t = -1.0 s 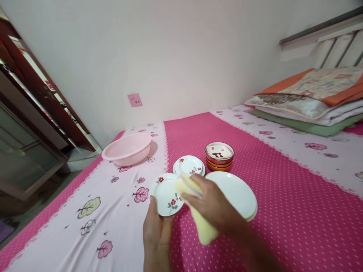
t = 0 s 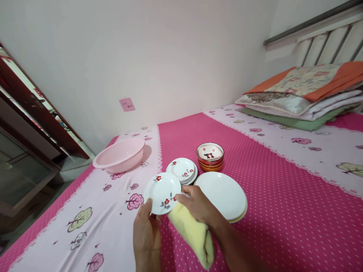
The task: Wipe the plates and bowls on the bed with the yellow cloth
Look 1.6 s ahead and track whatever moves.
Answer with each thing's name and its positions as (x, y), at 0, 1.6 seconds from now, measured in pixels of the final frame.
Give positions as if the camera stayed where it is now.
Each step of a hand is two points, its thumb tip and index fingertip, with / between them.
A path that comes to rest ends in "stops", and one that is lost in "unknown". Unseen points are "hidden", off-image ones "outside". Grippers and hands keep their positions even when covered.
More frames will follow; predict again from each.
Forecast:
small white plate with red flowers: (162, 193) (180, 167)
yellow cloth: (192, 229) (194, 243)
right hand: (176, 196)/(175, 200) (181, 265)/(188, 239)

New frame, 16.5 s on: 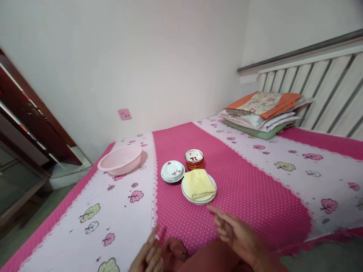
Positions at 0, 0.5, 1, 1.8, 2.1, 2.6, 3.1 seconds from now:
right hand: (216, 215)/(210, 211) (219, 189)/(234, 155) (208, 191)/(200, 171) (212, 204)/(203, 185) (217, 195)/(213, 195) (214, 178)/(210, 183) (213, 185)/(209, 188)

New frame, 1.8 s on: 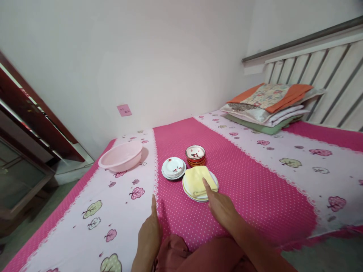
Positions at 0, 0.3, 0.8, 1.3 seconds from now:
left hand: (154, 223)/(150, 199) (180, 225)/(177, 218) unknown
right hand: (214, 201)/(205, 182) (219, 193)/(216, 192) (217, 175)/(212, 180) (215, 182)/(211, 185)

